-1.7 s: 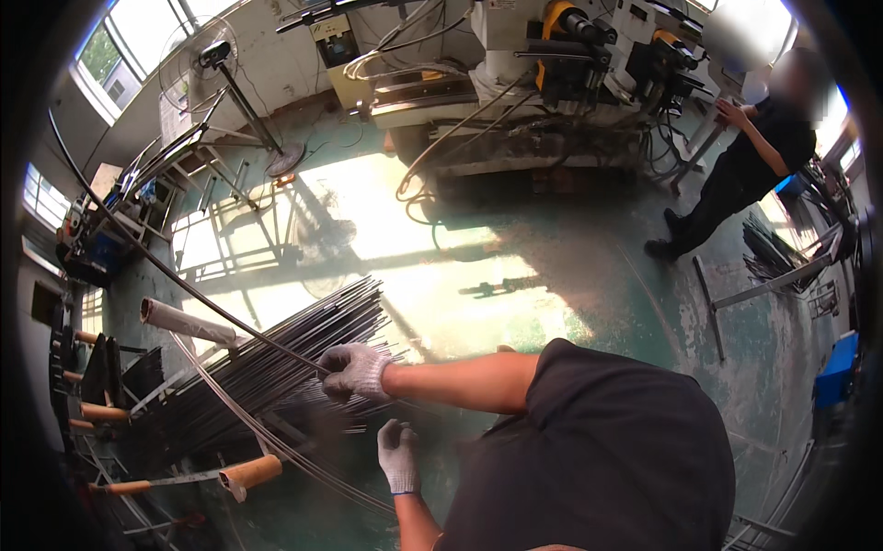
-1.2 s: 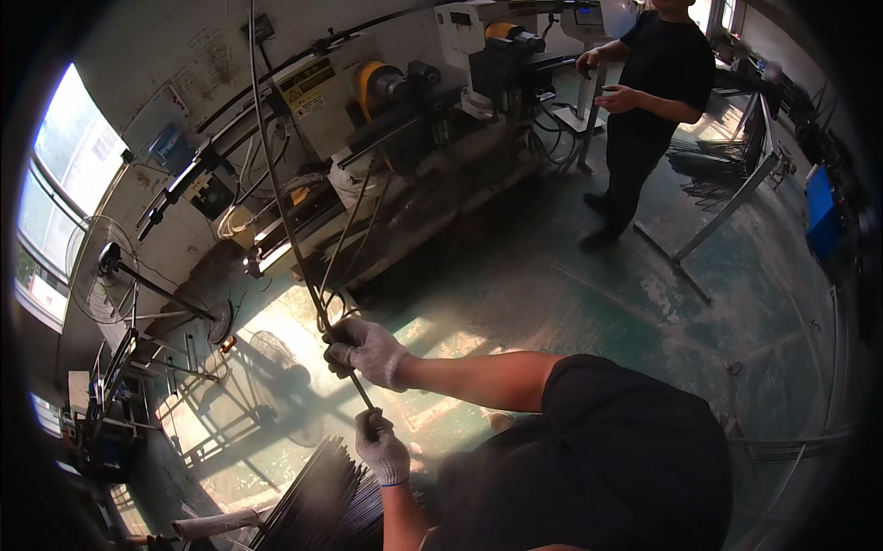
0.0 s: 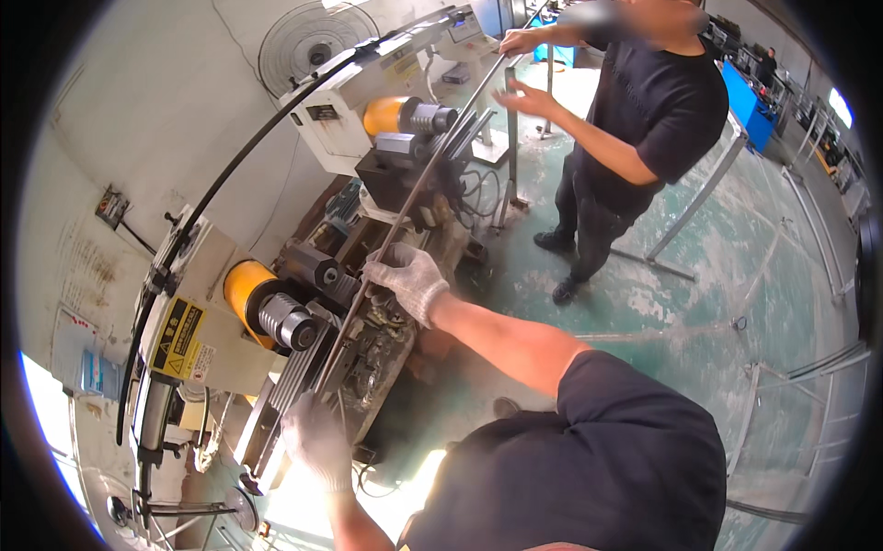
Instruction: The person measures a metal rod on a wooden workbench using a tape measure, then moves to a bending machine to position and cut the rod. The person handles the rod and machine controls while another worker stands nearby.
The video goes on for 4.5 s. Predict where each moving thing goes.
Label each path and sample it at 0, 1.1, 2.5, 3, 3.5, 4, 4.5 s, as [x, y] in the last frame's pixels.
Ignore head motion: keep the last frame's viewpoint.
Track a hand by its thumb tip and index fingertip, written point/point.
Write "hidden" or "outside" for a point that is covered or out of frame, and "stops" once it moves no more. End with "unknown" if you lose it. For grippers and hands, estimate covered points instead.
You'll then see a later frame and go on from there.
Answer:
long thin metal rod: [410, 201] [407, 238] [398, 229] [398, 223] [394, 227] [389, 235] [376, 237]
left hand: [318, 406]/[310, 397] [288, 424]/[292, 426] [288, 414]/[286, 416] [279, 408]/[280, 411] [275, 422]/[279, 425] [284, 418]/[284, 419] [287, 404]/[285, 403]
right hand: [371, 261]/[373, 261] [369, 290]/[369, 294] [415, 337]/[418, 341] [447, 347]/[448, 351] [439, 354]/[441, 357] [435, 357]/[437, 359] [450, 356]/[451, 360]

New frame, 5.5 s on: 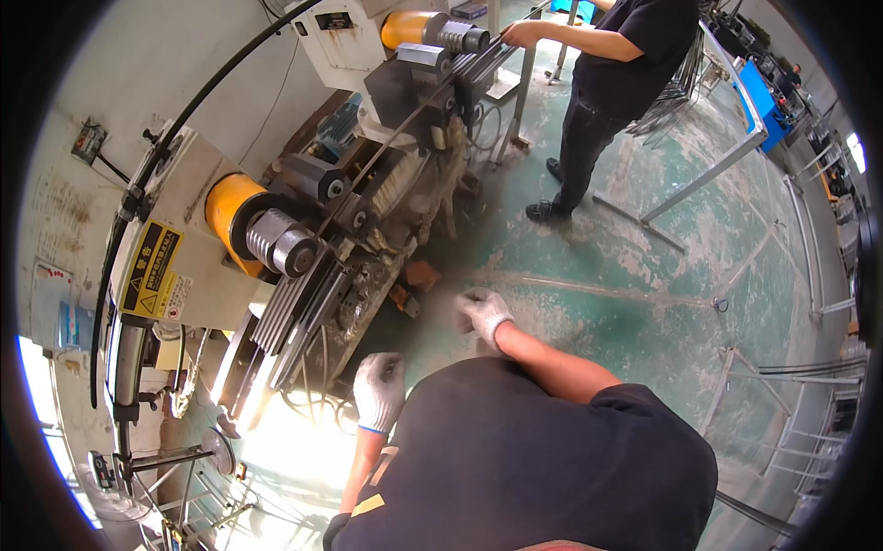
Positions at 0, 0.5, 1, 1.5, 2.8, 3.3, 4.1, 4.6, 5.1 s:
left hand: [400, 364]/[397, 360] [410, 363]/[408, 359] [411, 364]/[409, 361] [413, 365]/[411, 362] [418, 363]/[417, 362] [423, 360]/[421, 361] [431, 370]/[429, 371] [439, 376]/[437, 379] [425, 393]/[420, 395]
right hand: [456, 297]/[456, 300] [464, 296]/[465, 301] [468, 311]/[472, 313] [455, 331]/[456, 335] [464, 317]/[465, 320] [468, 317]/[469, 319] [473, 311]/[475, 313] [493, 304]/[495, 306] [530, 327]/[539, 334]

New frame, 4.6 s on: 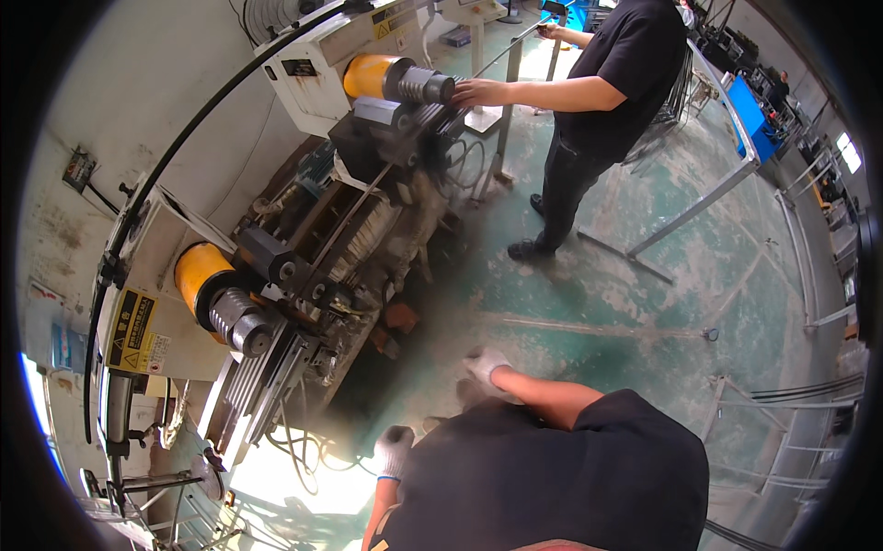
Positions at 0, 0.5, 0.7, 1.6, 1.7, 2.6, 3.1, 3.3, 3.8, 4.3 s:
left hand: [408, 430]/[408, 432] [398, 443]/[394, 444] [395, 447]/[391, 449] [392, 460]/[393, 461] [398, 465]/[399, 465] [419, 509]/[415, 509] [403, 515]/[402, 517] [391, 521]/[392, 519] [395, 506]/[396, 506] [404, 506]/[405, 507]
right hand: [463, 359]/[467, 359] [505, 377]/[515, 382] [502, 381]/[510, 386] [505, 390]/[509, 394] [508, 400]/[512, 400] [536, 452]/[538, 457] [525, 476]/[530, 473] [515, 480]/[520, 475] [517, 485]/[529, 479] [523, 476]/[532, 473]

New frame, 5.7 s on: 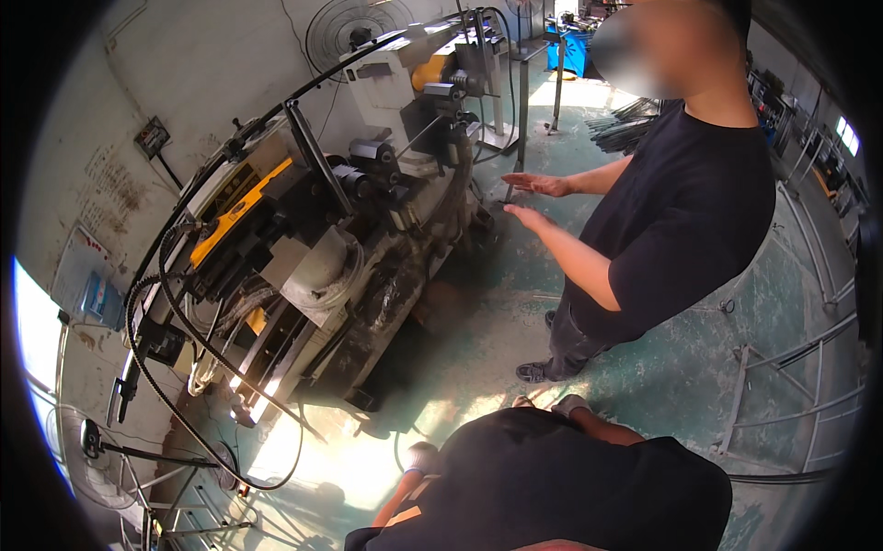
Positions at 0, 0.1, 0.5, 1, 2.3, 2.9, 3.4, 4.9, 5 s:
left hand: [444, 453]/[434, 453] [444, 454]/[434, 454] [446, 454]/[437, 454] [449, 445]/[443, 446] [444, 437]/[441, 438] [447, 433]/[441, 436] [448, 436]/[441, 437] [406, 164]/[408, 157] [393, 165]/[395, 158]
right hand: [552, 408]/[560, 408] [552, 409]/[561, 408] [552, 408]/[561, 408] [551, 401]/[557, 402] [552, 396]/[558, 397] [558, 402]/[561, 407] [567, 440]/[574, 442] [531, 241]/[535, 246] [524, 220]/[528, 226]

